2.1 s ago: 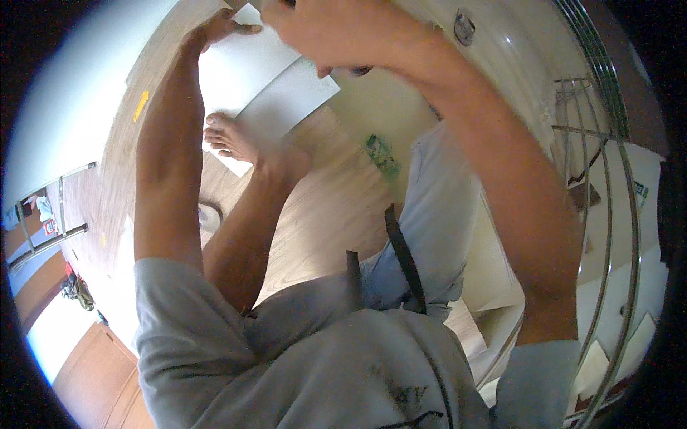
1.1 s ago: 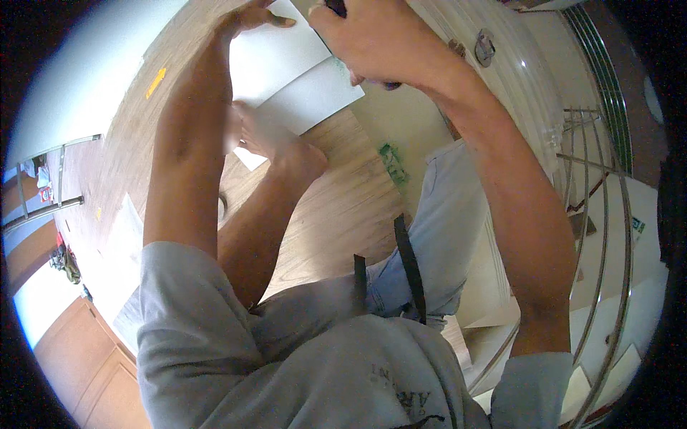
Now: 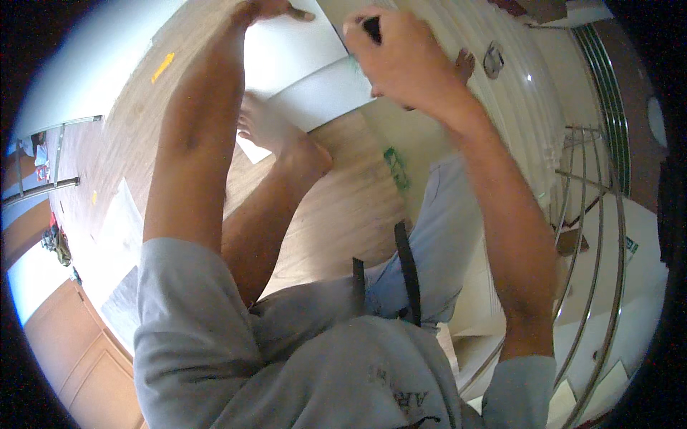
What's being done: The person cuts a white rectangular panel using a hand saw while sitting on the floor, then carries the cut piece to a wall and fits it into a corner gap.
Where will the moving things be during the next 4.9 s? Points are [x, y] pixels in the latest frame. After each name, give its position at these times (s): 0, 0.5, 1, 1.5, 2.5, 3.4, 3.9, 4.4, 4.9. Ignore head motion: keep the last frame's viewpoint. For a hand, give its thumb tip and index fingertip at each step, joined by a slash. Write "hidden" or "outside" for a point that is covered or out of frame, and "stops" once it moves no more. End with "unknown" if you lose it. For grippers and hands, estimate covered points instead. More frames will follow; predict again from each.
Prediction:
hand saw with dark handle: [367, 34] [366, 49] [366, 27] outside [397, 54] [390, 57] [370, 58] [381, 55] [402, 54]
left hand: [309, 20]/outside [313, 23]/[311, 2] [315, 23]/[307, 7] [314, 29]/[308, 3] [315, 24]/outside [311, 21]/outside [303, 17]/[300, 1] [303, 17]/outside [305, 19]/[296, 6]
right hand: [348, 23]/[358, 38] [354, 19]/[363, 28] outside/[370, 2] outside [405, 65]/[414, 50] [387, 24]/[401, 34] [381, 24]/[396, 31] [372, 18]/[389, 27] [406, 34]/[431, 28]

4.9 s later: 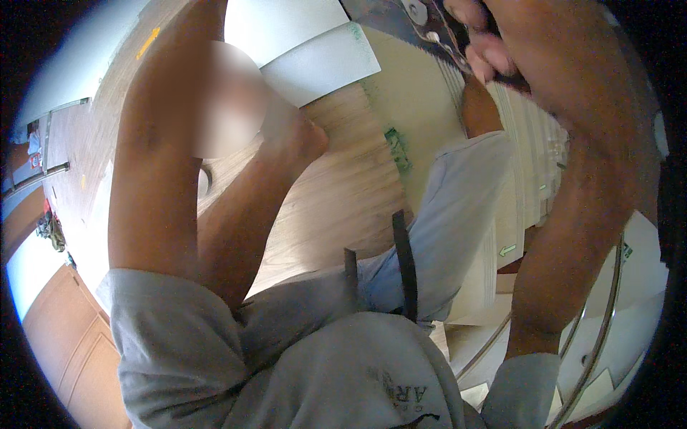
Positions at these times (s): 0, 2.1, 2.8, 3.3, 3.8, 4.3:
hand saw with dark handle: [421, 21] [360, 9] [361, 10] outside outside outside

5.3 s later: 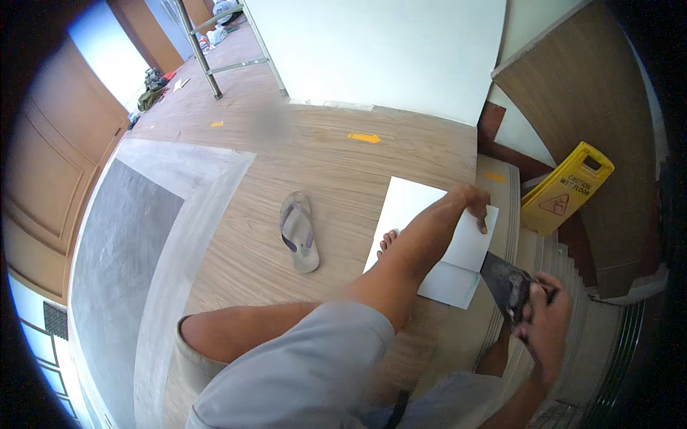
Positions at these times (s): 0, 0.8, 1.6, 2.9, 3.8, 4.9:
white rectangular panel: [442, 253] [436, 241] [435, 243] [515, 211] [483, 184] [500, 330]
hand saw with dark handle: [509, 287] [511, 288] [517, 273] [617, 358] [590, 345] [586, 345]
left hand: [480, 235]/[483, 214] [474, 228]/[484, 207] [474, 228]/[486, 208] [557, 206]/[576, 161] [558, 156]/[565, 108] [507, 251]/[501, 228]
right hand: [527, 280]/[528, 274] [528, 285]/[528, 278] [536, 259]/[532, 263] unknown

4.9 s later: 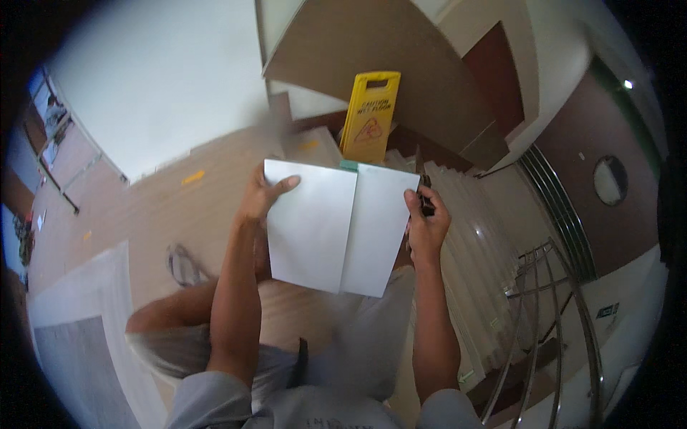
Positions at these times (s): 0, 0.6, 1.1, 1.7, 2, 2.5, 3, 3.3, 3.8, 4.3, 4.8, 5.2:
white rectangular panel: [337, 225] [314, 270] [314, 284] [315, 286] [313, 277] [287, 211] [282, 209] [280, 208] [287, 219] [281, 210] stops
hand saw with dark handle: [423, 189] [363, 223] [361, 235] [364, 246] [364, 252] [336, 249] [320, 251] [305, 248] [312, 249] [311, 250] [303, 258] [304, 258]
left hand: [296, 178]/[290, 170] [282, 238]/[272, 233] [277, 256]/[264, 252] [304, 238]/[300, 241] [305, 227]/[301, 231] [286, 163]/[282, 164] [275, 163]/[271, 162] [273, 161]/[269, 162] [285, 168]/[282, 169] [278, 161]/[274, 163] [275, 162]/[272, 158] [273, 162]/[263, 149]
right hand: [405, 192]/[411, 190] [352, 228]/[354, 223] [353, 252]/[350, 246] [358, 288]/[353, 281] [358, 307]/[356, 297] [335, 317]/[356, 286] [322, 313]/[338, 280] [311, 306]/[324, 276] [320, 307]/[333, 277] [318, 312]/[330, 281] [309, 322]/[320, 293] [308, 323]/[324, 289]

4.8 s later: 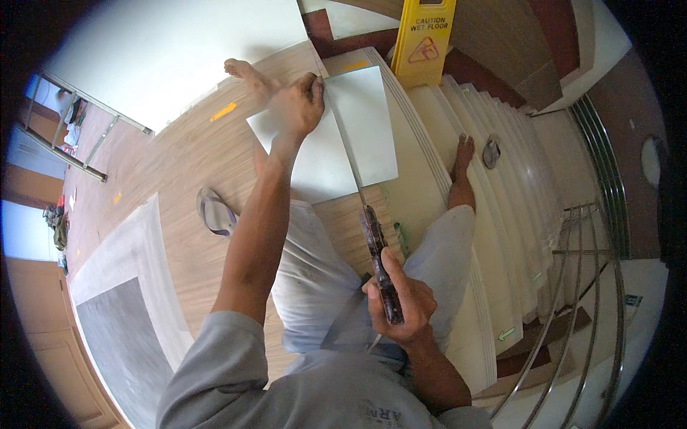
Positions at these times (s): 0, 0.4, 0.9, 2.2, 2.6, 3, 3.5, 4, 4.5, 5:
white rectangular panel: [331, 139] [329, 138] [333, 137] [336, 134] [335, 134] [336, 133] [352, 148] [365, 210] [368, 223] [376, 223]
hand saw with dark handle: [364, 204] [366, 204] [354, 205] [352, 194] [361, 203] [357, 195] [382, 161] [394, 200] [402, 210] [406, 215]
left hand: [319, 81]/[314, 77] [316, 80]/[302, 67] [314, 84]/[311, 74] [309, 83]/[309, 76] [314, 84]/[313, 78] [313, 81]/[306, 75] [339, 80]/[332, 86] [357, 149]/[354, 156] [360, 168]/[357, 168] [368, 171]/[365, 171]
right hand: [368, 288]/[386, 253] [368, 291]/[391, 247] [363, 289]/[382, 252] [364, 289]/[383, 239] [371, 298]/[392, 250] [366, 286]/[387, 239] [393, 241]/[413, 192] [406, 257]/[422, 222] [411, 269]/[431, 235] [410, 273]/[432, 238]

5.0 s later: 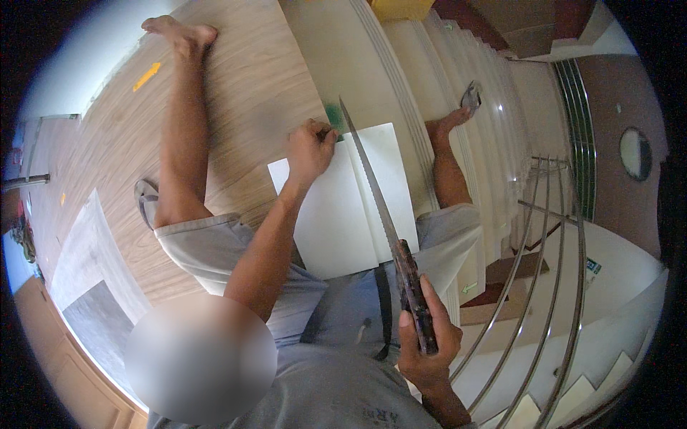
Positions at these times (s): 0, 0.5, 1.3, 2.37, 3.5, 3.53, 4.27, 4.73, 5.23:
hand saw with dark handle: [394, 238] [383, 229] [377, 221] [387, 235] [374, 218] [373, 215] [375, 210] [375, 208] [382, 213]
left hand: [336, 136]/[330, 135] [338, 133]/[333, 132] [332, 135]/[327, 128] [316, 139]/[312, 124] [340, 138]/[335, 133] stops
right hand: [398, 316]/[425, 275] [391, 319]/[419, 269] [372, 318]/[407, 254] [374, 310]/[408, 240] [395, 292]/[412, 239] [397, 294]/[413, 241] [396, 269]/[412, 222] [406, 275]/[416, 224] [408, 272]/[422, 228]

